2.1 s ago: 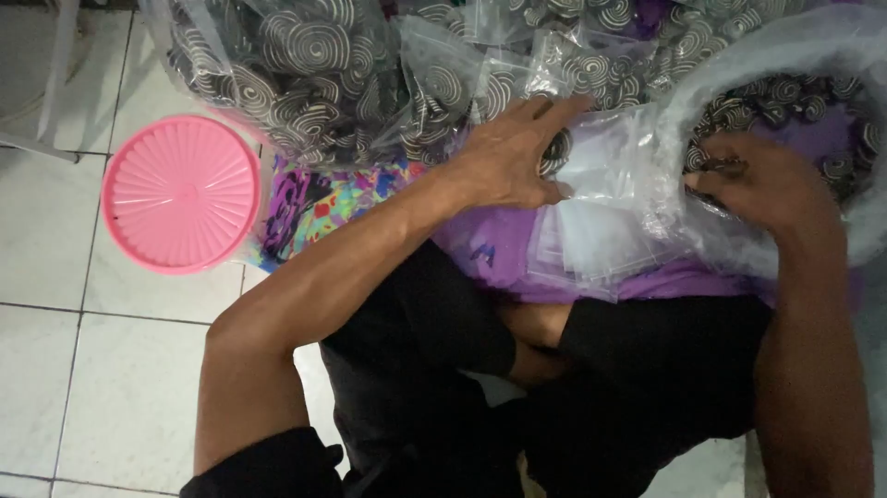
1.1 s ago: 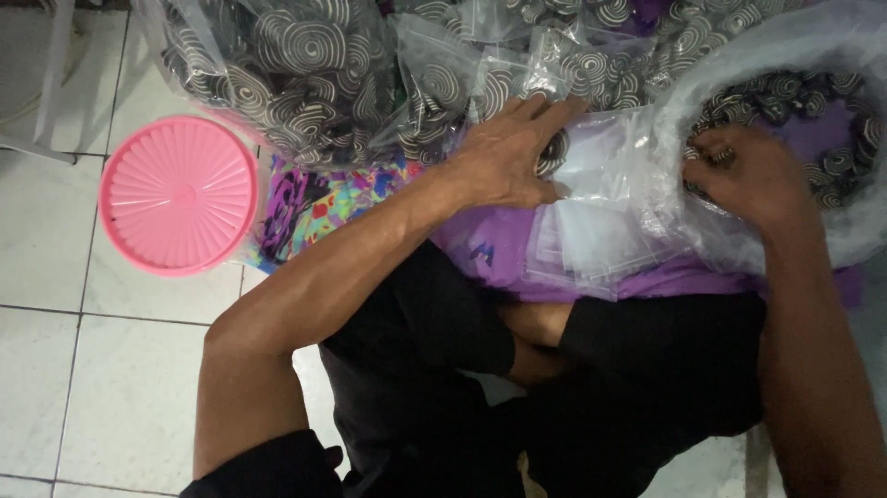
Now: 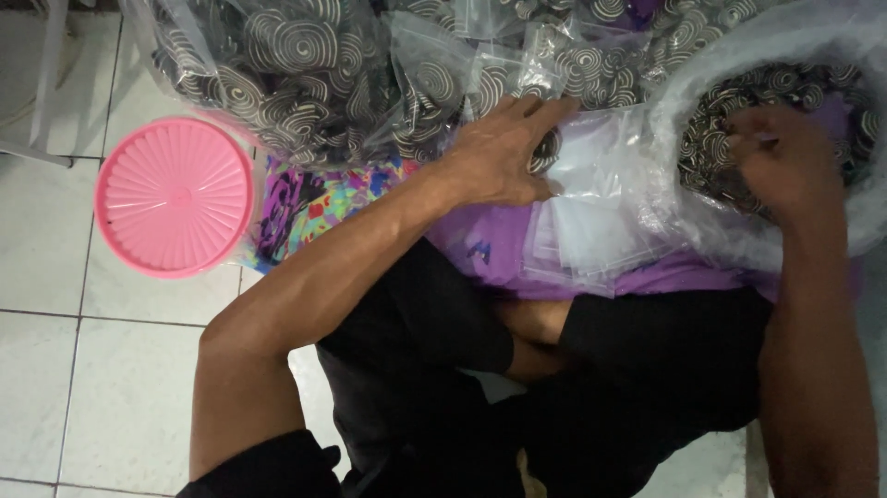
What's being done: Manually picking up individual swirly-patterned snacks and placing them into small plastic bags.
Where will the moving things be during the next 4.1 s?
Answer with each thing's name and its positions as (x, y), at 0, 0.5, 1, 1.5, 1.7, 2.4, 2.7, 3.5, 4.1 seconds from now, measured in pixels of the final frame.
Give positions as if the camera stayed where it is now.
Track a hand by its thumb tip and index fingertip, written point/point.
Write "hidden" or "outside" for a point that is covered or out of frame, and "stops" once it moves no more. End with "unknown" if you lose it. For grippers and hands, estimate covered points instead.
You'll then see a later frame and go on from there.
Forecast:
small clear plastic bag: (585, 152) (583, 151) (584, 145) (593, 141) (591, 139) (588, 150) (591, 151) (595, 160) (595, 133)
swirly-patterned snack: hidden hidden (733, 138) (646, 154) (646, 154) (583, 165) (561, 166) (563, 179) (560, 154)
left hand: (555, 199)/(577, 102) (555, 200)/(575, 103) (557, 191)/(577, 97) (559, 183)/(582, 93) (558, 178)/(579, 89) (555, 191)/(595, 82) (556, 193)/(603, 87) (568, 200)/(620, 97) (559, 172)/(605, 69)
right hand: (738, 142)/(731, 122) (709, 155)/(725, 123) (745, 128)/(736, 141) (649, 149)/(658, 146) (653, 150)/(663, 140) (623, 199)/(599, 144) (590, 201)/(578, 174) (590, 191)/(570, 166) (730, 121)/(671, 140)

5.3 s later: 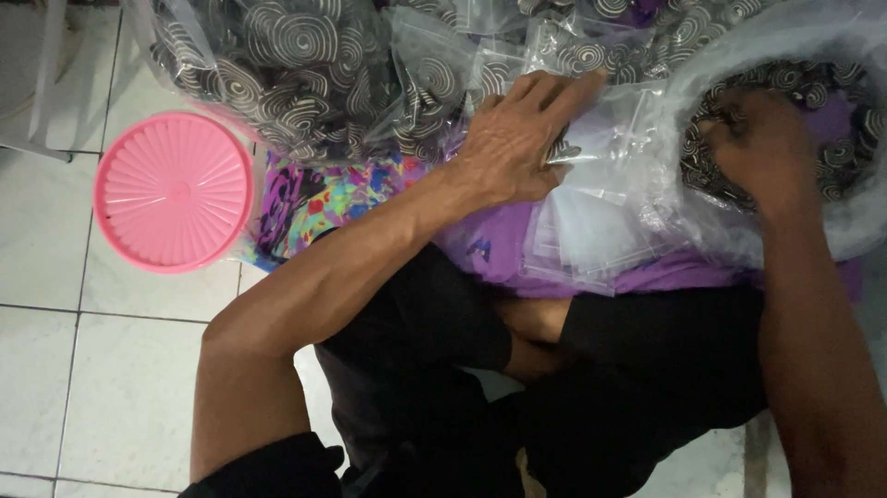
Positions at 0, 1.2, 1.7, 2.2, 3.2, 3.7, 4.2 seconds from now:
small clear plastic bag: (599, 130) (593, 132) (591, 133) (588, 132) (585, 142) stops
swirly-patterned snack: hidden hidden hidden (750, 102) (568, 163) (558, 157) (560, 156)
left hand: (563, 176)/(600, 73) (562, 178)/(591, 82) (560, 179)/(587, 92) (562, 179)/(586, 85) (558, 182)/(588, 93) (563, 199)/(593, 93) (571, 190)/(592, 92)
right hand: (705, 120)/(722, 100) (702, 107)/(724, 103) (718, 106)/(728, 97) (753, 93)/(749, 85) (624, 166)/(600, 151) (628, 189)/(592, 156) (680, 132)/(666, 140)

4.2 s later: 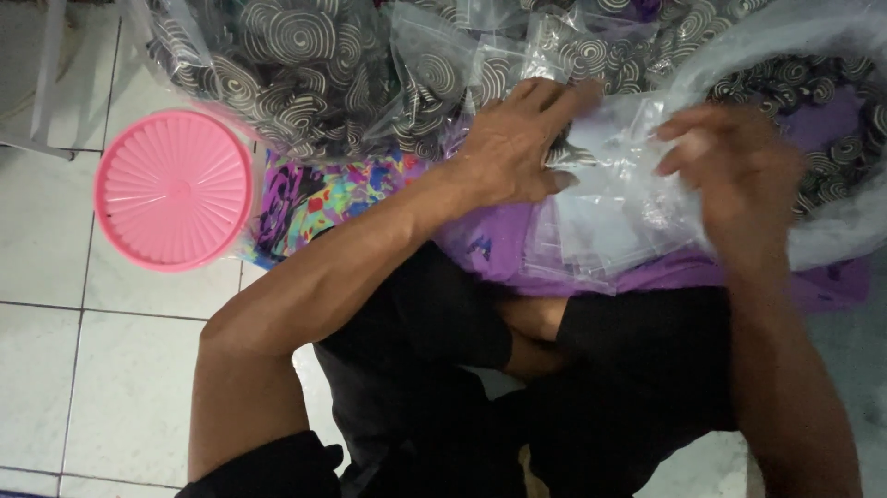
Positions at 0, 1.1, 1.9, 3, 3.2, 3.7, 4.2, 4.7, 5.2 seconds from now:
swirly-patterned snack: hidden hidden hidden (730, 123) (767, 97) (635, 160) (583, 166) (595, 160) (593, 163)
left hand: (574, 188)/(595, 88) (567, 190)/(591, 91) (564, 189)/(588, 95) (559, 190)/(585, 104) (559, 189)/(583, 102) (558, 188)/(583, 101) (567, 196)/(596, 101) stops
right hand: (686, 129)/(670, 137) (674, 136)/(682, 122) (690, 142)/(696, 132) (740, 124)/(731, 100) (781, 91)/(786, 75) (640, 159)/(636, 146) (623, 189)/(592, 155) (770, 104)/(758, 97) (689, 138)/(694, 111)

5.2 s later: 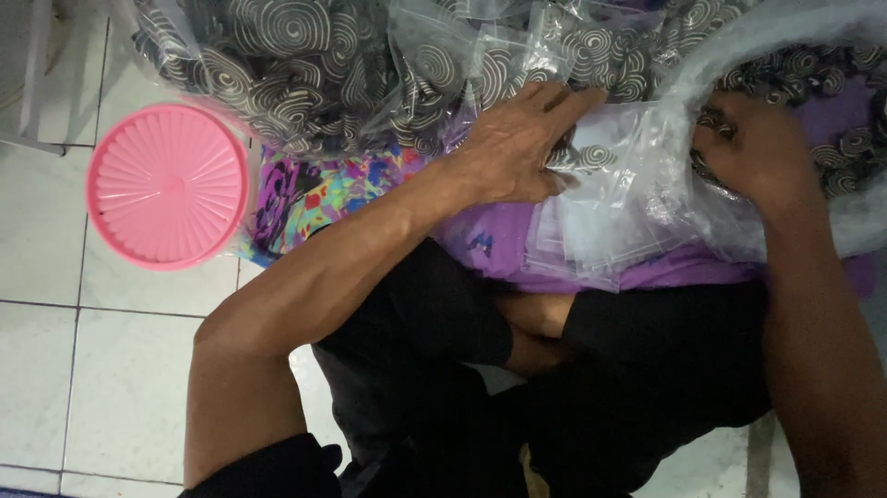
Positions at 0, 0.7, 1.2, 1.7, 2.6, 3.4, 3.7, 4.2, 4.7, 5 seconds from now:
small clear plastic bag: (595, 144) (595, 145) (593, 146) (591, 148) (593, 149) (593, 148) (595, 152) (598, 146) (605, 120) (604, 114)
swirly-patterned snack: hidden hidden (720, 126) (740, 114) (612, 172) (581, 162) (579, 169) (586, 159) (613, 137) (605, 143)
left hand: (571, 191)/(600, 94) (573, 193)/(600, 95) (571, 195)/(600, 97) (567, 194)/(597, 102) (565, 194)/(595, 100) (563, 186)/(598, 98) (574, 207)/(602, 100) (574, 204)/(604, 93) (573, 180)/(596, 77) (581, 179)/(594, 66)
right hand: (694, 131)/(699, 103) (702, 137)/(702, 119) (721, 128)/(715, 106) (742, 103)/(753, 88) (630, 169)/(634, 154) (642, 185)/(597, 154) (606, 194)/(595, 166) (609, 190)/(592, 181) (668, 140)/(653, 139) (662, 144)/(650, 140)

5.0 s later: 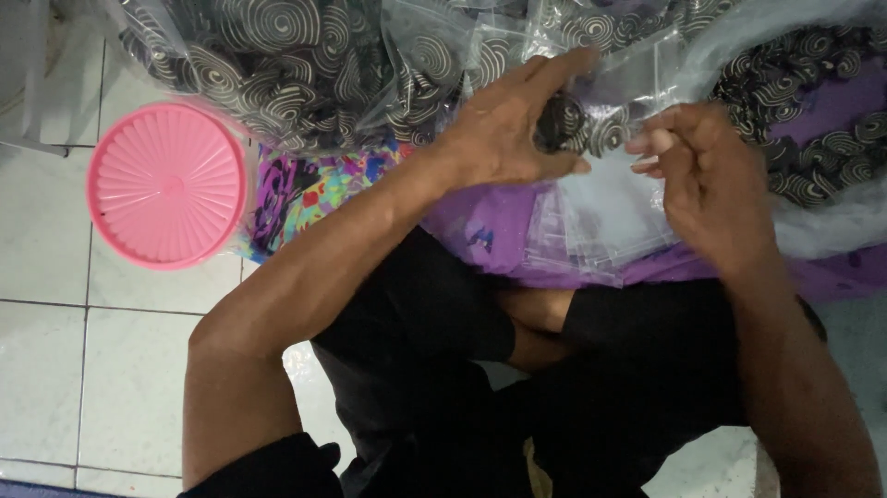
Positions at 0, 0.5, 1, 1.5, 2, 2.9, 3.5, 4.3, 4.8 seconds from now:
small clear plastic bag: (604, 102) (604, 102) (604, 105) (602, 109) (602, 109) (597, 115) (597, 122) (609, 129) (612, 125)
swirly-patterned snack: (606, 133) (581, 130) (580, 133) (579, 134) (579, 134) (575, 138) (568, 139) hidden hidden
swirly-patterned snack: hidden hidden hidden hidden (756, 106) (654, 132) (598, 141) (586, 148) (594, 143)
left hand: (581, 170)/(593, 52) (568, 164)/(602, 39) (564, 163)/(601, 50) (567, 163)/(602, 52) (569, 161)/(600, 57) (562, 164)/(595, 67) (561, 173)/(602, 68) (577, 188)/(623, 75) (564, 174)/(621, 60)
right hand: (665, 133)/(653, 129) (723, 98)/(700, 95) (816, 114)/(813, 99) (757, 107)/(775, 83) (750, 114)/(775, 84) (655, 135)/(664, 117) (654, 139)/(642, 128) (608, 164)/(599, 147) (671, 134)/(639, 129)

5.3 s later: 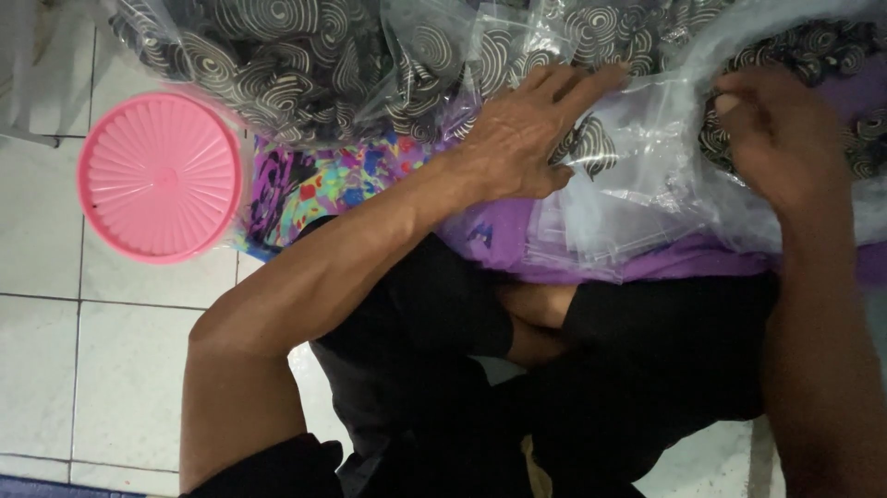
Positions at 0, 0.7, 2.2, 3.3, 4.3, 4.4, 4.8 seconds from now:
small clear plastic bag: (610, 127) (610, 131) (604, 135) (604, 141) (601, 147) stops
swirly-patterned snack: (595, 145) (593, 149) (587, 153) (586, 158) (584, 163) stops
left hand: (567, 177)/(620, 70) (567, 182)/(619, 77) (565, 185)/(611, 86) (560, 185)/(610, 92) (561, 193)/(606, 99) stops
right hand: (727, 101)/(724, 81) (704, 105)/(717, 86) (732, 97)/(728, 79) (714, 103)/(710, 97) (725, 92)/(738, 81) (722, 101)/(731, 87) (722, 93)/(727, 86)

